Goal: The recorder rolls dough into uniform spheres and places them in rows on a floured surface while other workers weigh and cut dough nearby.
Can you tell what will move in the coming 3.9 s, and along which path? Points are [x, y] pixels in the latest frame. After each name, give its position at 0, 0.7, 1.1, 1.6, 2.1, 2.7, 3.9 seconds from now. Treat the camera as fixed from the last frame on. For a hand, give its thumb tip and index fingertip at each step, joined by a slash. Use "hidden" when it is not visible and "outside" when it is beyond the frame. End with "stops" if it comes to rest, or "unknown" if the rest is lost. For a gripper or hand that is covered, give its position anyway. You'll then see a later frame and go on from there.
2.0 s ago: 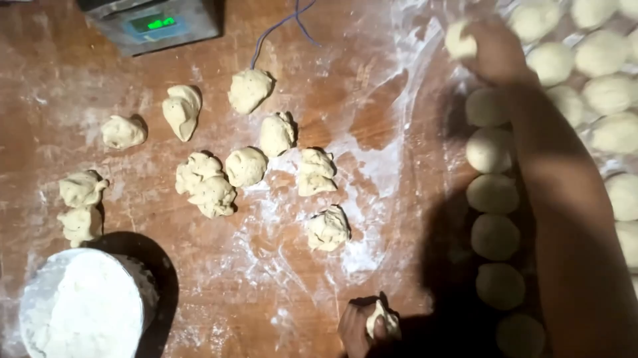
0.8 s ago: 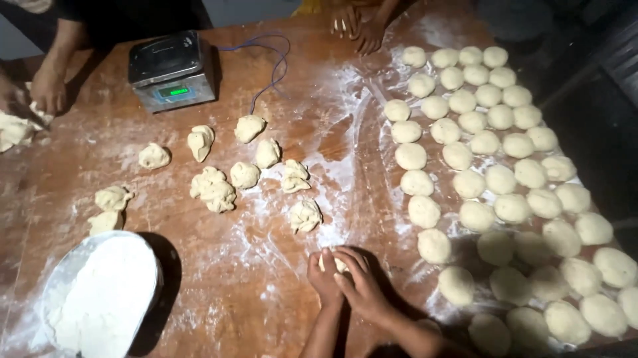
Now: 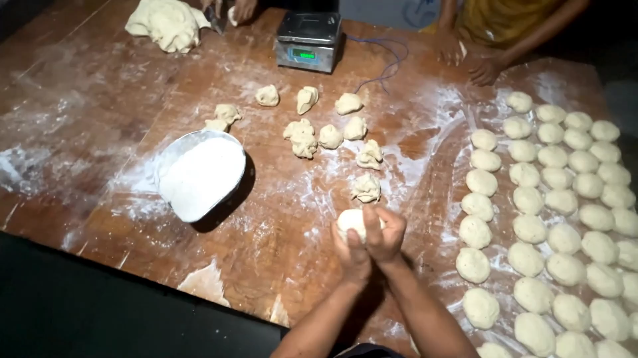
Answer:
dough ball: [355, 225] [362, 226] [355, 223] [368, 230] [363, 224] [359, 222] [367, 224]
left hand: [351, 230]/[351, 216] [341, 217]/[362, 219] [337, 220]/[346, 213] [350, 209]/[370, 206] [350, 210]/[371, 206] [339, 204]/[358, 192] [356, 212]/[367, 203]
right hand: [366, 210]/[367, 221] [354, 222]/[356, 212] [360, 210]/[360, 219] [352, 249]/[357, 222] [350, 217]/[354, 210] [346, 226]/[371, 195] [354, 238]/[370, 200]

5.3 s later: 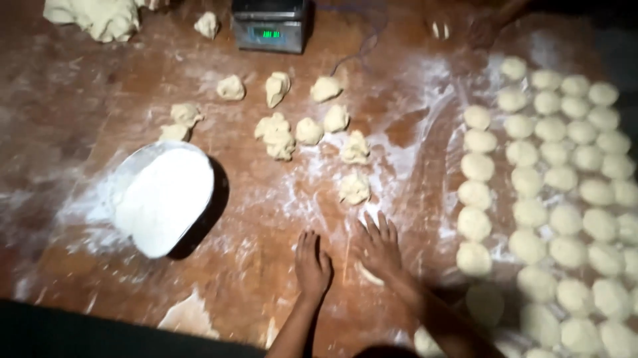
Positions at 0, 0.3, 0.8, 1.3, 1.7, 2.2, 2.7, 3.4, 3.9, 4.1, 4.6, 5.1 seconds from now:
dough ball: [372, 268] [386, 254] [396, 260] [412, 309] [415, 297] [432, 300] [432, 303] [434, 308] [439, 324] stops
dough ball: [427, 342] [427, 342] [427, 342] [427, 342] [419, 339] [433, 341] [428, 344] [442, 355] stops
piece of dough: [355, 188] [355, 188] [355, 188] [355, 188] [355, 188] [355, 188] [355, 188] [356, 190] [394, 271] [391, 268] [336, 261] [370, 275]
left hand: [320, 248]/[313, 231] [361, 264]/[345, 242] [382, 234]/[390, 250] [406, 276]/[412, 290] [413, 289]/[408, 280] [434, 315]/[449, 289] [429, 319]/[458, 297] [353, 172]/[354, 170] [381, 241]/[386, 258] [383, 273]/[383, 243] [307, 236]/[330, 236] [336, 253]/[370, 242]
right hand: [352, 246]/[358, 222] [409, 226]/[396, 236] [431, 240]/[408, 246] [417, 285]/[416, 292] [397, 347]/[431, 314] [420, 353]/[449, 333] outside/[440, 331] [402, 297]/[411, 285] [403, 252]/[401, 253] [412, 240]/[407, 248] [371, 254]/[378, 225] [378, 290]/[376, 260]

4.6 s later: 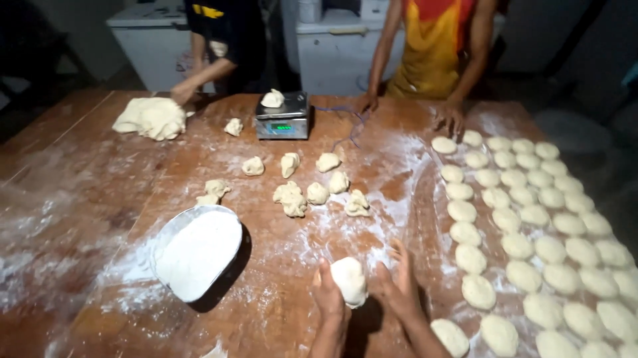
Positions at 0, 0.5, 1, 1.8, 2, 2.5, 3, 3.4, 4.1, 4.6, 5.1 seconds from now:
piece of dough: [349, 280] [379, 278] [351, 265] [334, 279] [346, 278] [352, 279] [372, 265] [360, 270] [374, 276] [362, 280] [354, 281]
left hand: [322, 260]/[341, 261] [348, 267]/[375, 257] [330, 252]/[350, 235] [316, 261]/[319, 238] [331, 268]/[331, 246] [334, 256]/[344, 239] [354, 255]/[367, 242] [341, 251]/[354, 233] [361, 261]/[368, 246] [352, 264]/[355, 238] [295, 305]/[282, 290]
right hand: [378, 267]/[381, 247] [386, 282]/[381, 262] [348, 280]/[350, 258] [330, 308]/[337, 252] [333, 301]/[342, 247] [347, 286]/[355, 257] [359, 274]/[375, 237] [358, 279]/[363, 252] [361, 293]/[368, 257] [351, 297]/[359, 260] [358, 270]/[369, 234]

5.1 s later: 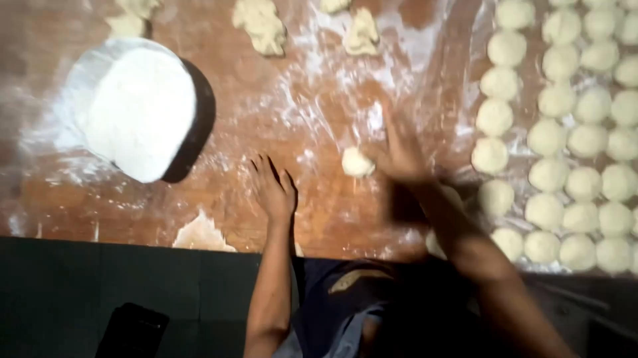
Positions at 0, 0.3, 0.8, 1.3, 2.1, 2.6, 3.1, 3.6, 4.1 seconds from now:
piece of dough: [358, 161] [353, 166] [372, 151] [381, 164] [389, 167] [410, 166] [412, 153] [416, 163] [432, 152]
left hand: [286, 176]/[269, 159] [284, 170]/[267, 155] [363, 174]/[339, 147] [358, 139]/[378, 149] [375, 141]/[384, 147] [363, 152]/[354, 138] [365, 148]/[364, 137] [357, 155]/[357, 145] [359, 149]/[361, 140]
right hand: [364, 148]/[387, 103] [324, 172]/[329, 133] [392, 128]/[387, 125] [401, 130]/[388, 144] [420, 145]/[407, 150] [420, 149]/[429, 139] [389, 149]/[400, 127] [406, 178]/[426, 141] [435, 175]/[430, 139]

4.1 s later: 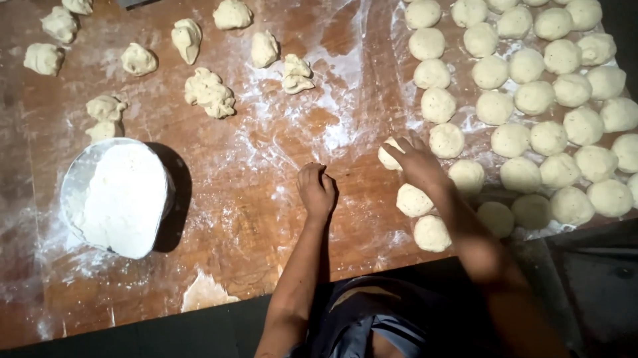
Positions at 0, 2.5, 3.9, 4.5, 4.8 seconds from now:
piece of dough: [296, 75] [335, 138] [219, 247] [190, 293] [181, 299]
left hand: [325, 174]/[324, 166] [312, 148]/[323, 151] [205, 220]/[221, 202] [185, 247]/[209, 235] [185, 256]/[196, 243]
right hand: [405, 173]/[386, 143] [329, 136]/[330, 124] [249, 254]/[245, 222] [208, 273]/[219, 252] [231, 244]/[218, 236]

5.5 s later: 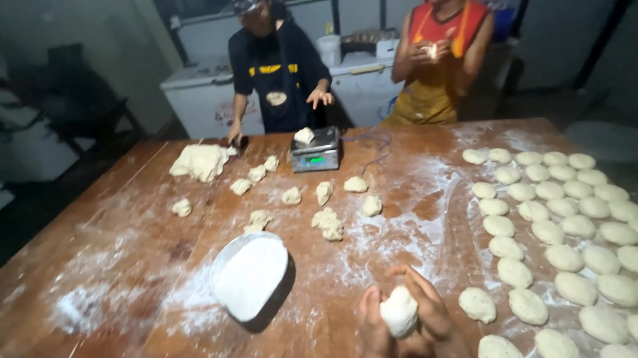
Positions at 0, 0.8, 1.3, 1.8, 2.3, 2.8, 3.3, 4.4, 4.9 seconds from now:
piece of dough: [399, 310] [456, 314] [394, 289] [295, 267] [335, 246] [336, 261] outside [394, 352] [381, 320]
left hand: [371, 290]/[383, 298] [414, 284]/[436, 252] [354, 256]/[376, 242] [285, 249]/[302, 234] [335, 239]/[354, 240] [332, 246]/[349, 235] [447, 353]/[470, 344] [315, 316]/[305, 299] [299, 331]/[299, 308]
right hand: [414, 283]/[405, 281] [470, 332]/[477, 322] [417, 286]/[415, 268] [289, 271]/[299, 249] [316, 244]/[321, 226] [318, 258]/[329, 238] outside/[452, 355] [388, 356]/[396, 335] [361, 309]/[373, 312]

